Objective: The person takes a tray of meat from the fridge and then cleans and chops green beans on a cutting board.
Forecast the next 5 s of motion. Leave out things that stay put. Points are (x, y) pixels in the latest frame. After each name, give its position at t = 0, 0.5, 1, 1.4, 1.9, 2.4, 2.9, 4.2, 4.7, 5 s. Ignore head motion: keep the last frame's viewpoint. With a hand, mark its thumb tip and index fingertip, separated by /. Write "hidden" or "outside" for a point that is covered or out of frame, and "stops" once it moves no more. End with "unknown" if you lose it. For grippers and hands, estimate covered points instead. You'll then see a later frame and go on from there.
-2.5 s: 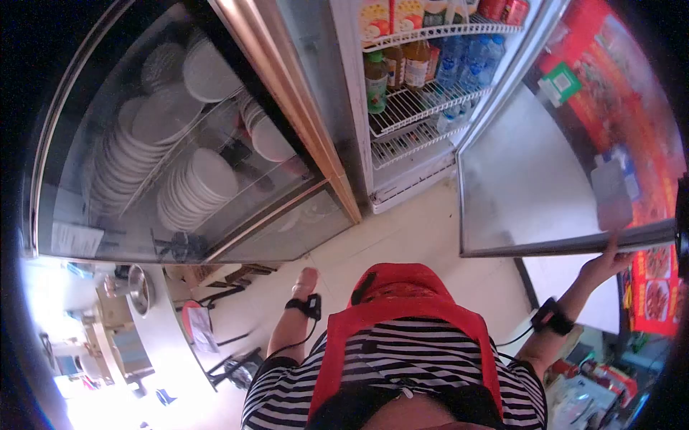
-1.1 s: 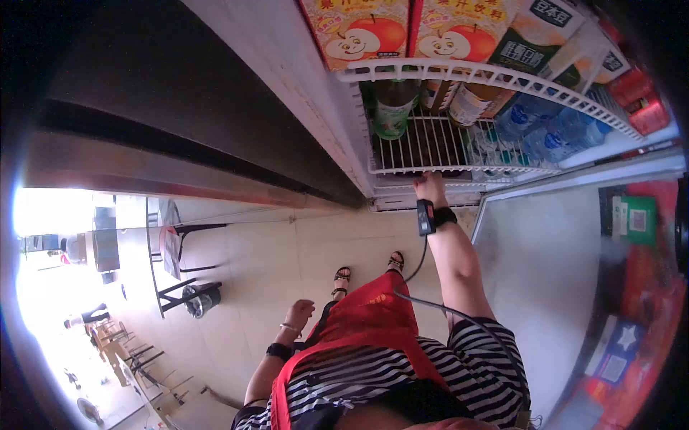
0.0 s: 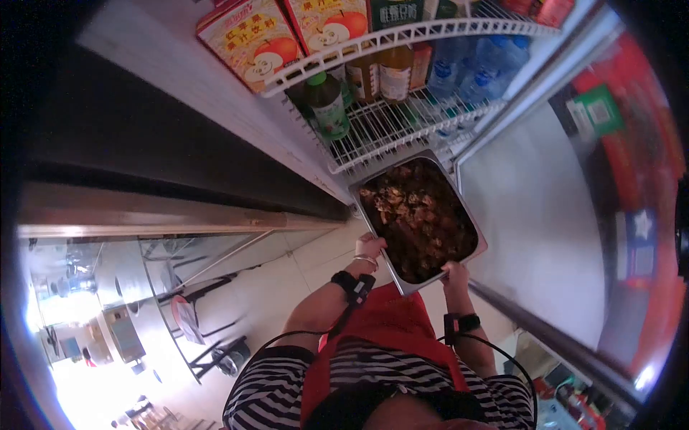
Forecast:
steel tray of meat: (418, 220) (435, 356) (511, 389) (521, 375) (490, 381) outside outside (630, 358) (653, 296) (659, 262)
left hand: (383, 240)/(382, 241) (401, 352)/(399, 350) (493, 376)/(492, 373) (494, 373)/(490, 369) (464, 377)/(462, 376) outside/(510, 429) outside (628, 358)/(628, 359) (650, 299)/(651, 299) (657, 264)/(657, 263)
right hand: (445, 265)/(450, 263) (422, 396)/(426, 400) (481, 417)/(481, 420) (497, 409)/(499, 410) (469, 416)/(470, 413) outside outside (620, 376)/(621, 377) (648, 314)/(649, 315) (656, 280)/(657, 282)

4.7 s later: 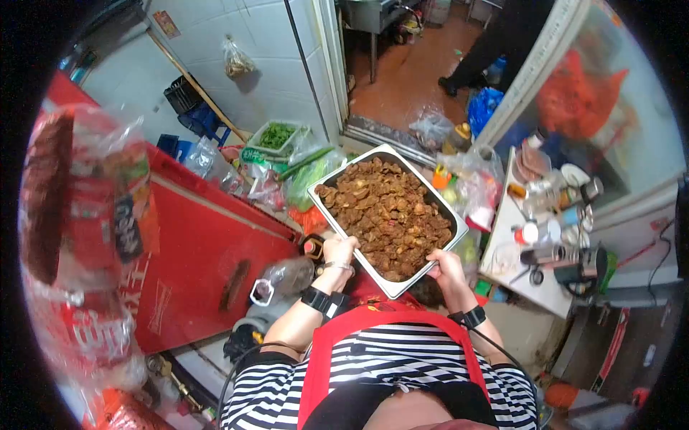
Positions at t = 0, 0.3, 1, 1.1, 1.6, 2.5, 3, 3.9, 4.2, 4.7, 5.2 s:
steel tray of meat: (386, 218) (386, 123) (434, 32) (433, 25) outside outside (426, 3) (429, 6) (424, 11) (425, 5) (425, 5)
left hand: (356, 242)/(352, 242) (363, 143)/(359, 142) (416, 36)/(415, 38) (416, 30)/(415, 32) (412, 6)/(411, 6) (411, 7)/(409, 8) (413, 6)/(411, 7) (416, 11)/(414, 11) (410, 14)/(409, 15) (409, 10)/(403, 12) (514, 23)/(515, 24)
right hand: (429, 255)/(435, 254) (424, 158)/(430, 158) (451, 59)/(454, 61) (451, 51)/(453, 52) (444, 16)/(446, 15) (443, 15)/(445, 15) (442, 20)/(444, 21) (446, 14)/(447, 13) (438, 17)/(438, 18) (471, 27)/(470, 28) (526, 90)/(526, 91)

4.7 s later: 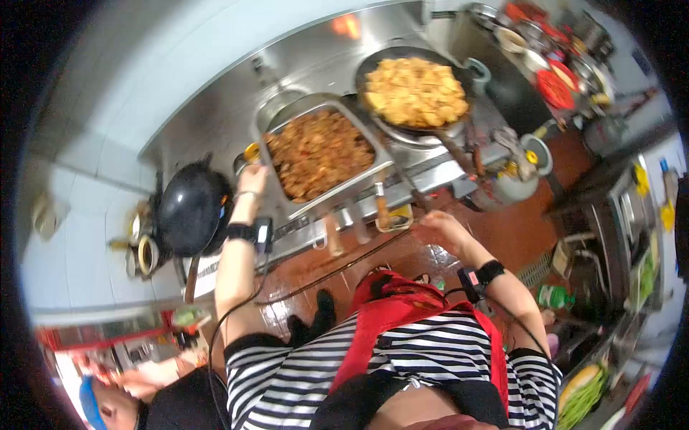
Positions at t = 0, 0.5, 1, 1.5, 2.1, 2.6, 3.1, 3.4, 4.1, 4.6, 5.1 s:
left hand: (269, 163)/(265, 163) (561, 199)/(562, 198) (530, 215)/(530, 217) (603, 279)/(602, 280) (609, 373)/(602, 373) (600, 382)/(598, 382) (614, 378)/(612, 379) (615, 378)/(614, 378) (616, 361)/(614, 361) (603, 358)/(598, 361) (600, 378)/(594, 378)
right hand: (426, 218)/(425, 220) (514, 340)/(515, 342) (472, 378)/(466, 376) (571, 363)/(571, 362) (601, 403)/(603, 405) (602, 397)/(603, 397) (610, 395)/(612, 395) (613, 382)/(616, 382) (610, 391)/(612, 392) (597, 393)/(598, 398) (605, 378)/(606, 381)

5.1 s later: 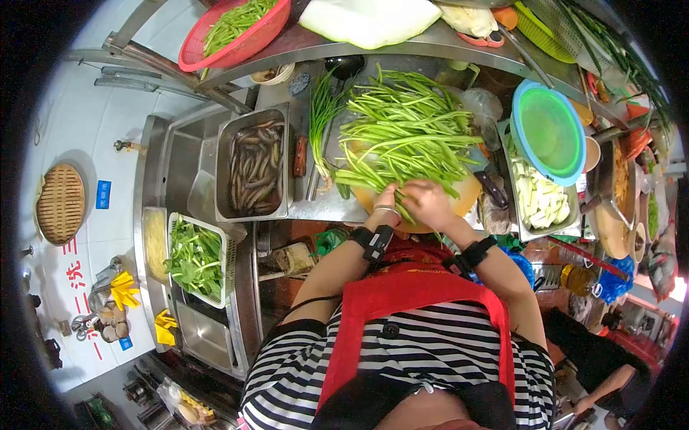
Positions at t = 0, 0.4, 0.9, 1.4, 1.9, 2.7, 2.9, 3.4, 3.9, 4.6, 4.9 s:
bunch of long green stalks: (393, 183) (392, 187) (390, 182) (387, 188) (377, 177) (367, 151) (364, 146) (309, 138) (301, 129) (301, 132) (302, 136)
left hand: (396, 179)/(400, 183) (400, 177)/(406, 180) (397, 182)/(404, 182) (397, 183)/(397, 184) (392, 189)/(394, 183) (396, 181)/(385, 161) (396, 175)/(385, 157) (348, 153)/(334, 139) (334, 150)/(326, 136) (337, 158)/(328, 142) (336, 162)/(327, 146)
right hand: (410, 198)/(406, 183) (406, 189)/(405, 173) (428, 179)/(428, 169) (410, 189)/(407, 183) (408, 193)/(403, 185) (390, 155)/(389, 144) (385, 147)/(385, 140) (483, 112)/(485, 109) (469, 176)/(464, 182) (430, 116)/(423, 113) (424, 113)/(426, 111)

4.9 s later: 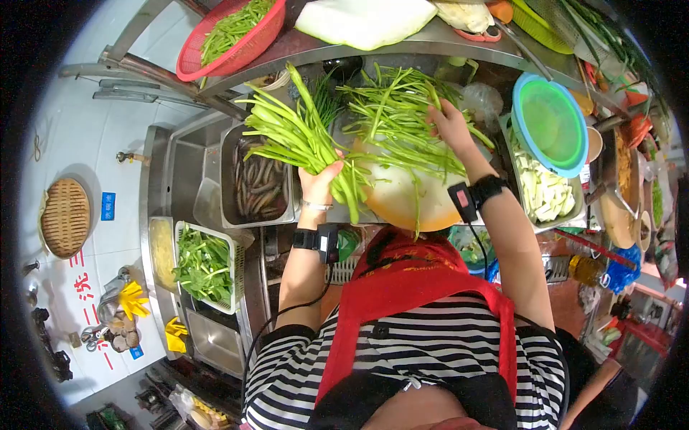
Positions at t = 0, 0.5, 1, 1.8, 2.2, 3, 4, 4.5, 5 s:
bunch of long green stalks: (305, 140) (306, 146) (365, 142) (415, 140) (428, 148) (408, 152) (412, 161) (423, 171) (397, 165)
single green stalk: hidden hidden hidden hidden (451, 179) (535, 200) (493, 214) (487, 215) (582, 244)
left hand: (340, 164)/(330, 148) (343, 174)/(334, 156) (385, 186)/(383, 166) (415, 193)/(420, 165) (421, 197)/(428, 178) (404, 209)/(413, 187) (407, 218)/(418, 194) (410, 224)/(426, 195) (393, 216)/(404, 190)
right hand: (425, 111)/(427, 109) (431, 185)/(432, 175) (442, 176)/(435, 162) (445, 168)/(447, 151) (453, 180)/(463, 163) (520, 200)/(521, 189) (501, 220)/(498, 208) (499, 224)/(499, 222) (572, 232)/(566, 233)

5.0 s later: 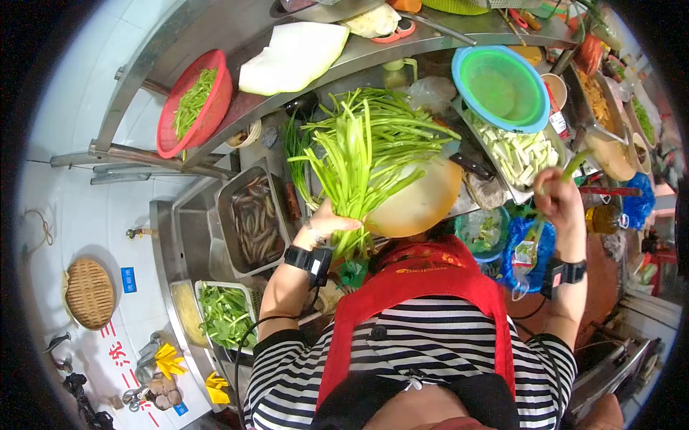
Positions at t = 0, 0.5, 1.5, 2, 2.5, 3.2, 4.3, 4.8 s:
bunch of long green stalks: (353, 181) (394, 177) (399, 188) (402, 187) (393, 188) (398, 169) (392, 170) (383, 177)
single green stalk: (558, 188) (473, 170) (452, 186) (446, 186) (509, 195) (483, 201) hidden hidden
left hand: (362, 225)/(368, 201) (385, 230)/(395, 204) (386, 240)/(400, 208) (383, 246)/(405, 214) (373, 218)/(380, 190) (415, 184)/(408, 156) (415, 188)/(409, 156) (403, 192)/(403, 165)
right hand: (542, 181)/(536, 184) (460, 186)/(454, 167) (447, 198)/(439, 182) (447, 200)/(443, 194) (504, 216)/(504, 216) (501, 177)/(484, 173) (494, 226)/(500, 219) (409, 144)/(411, 138)

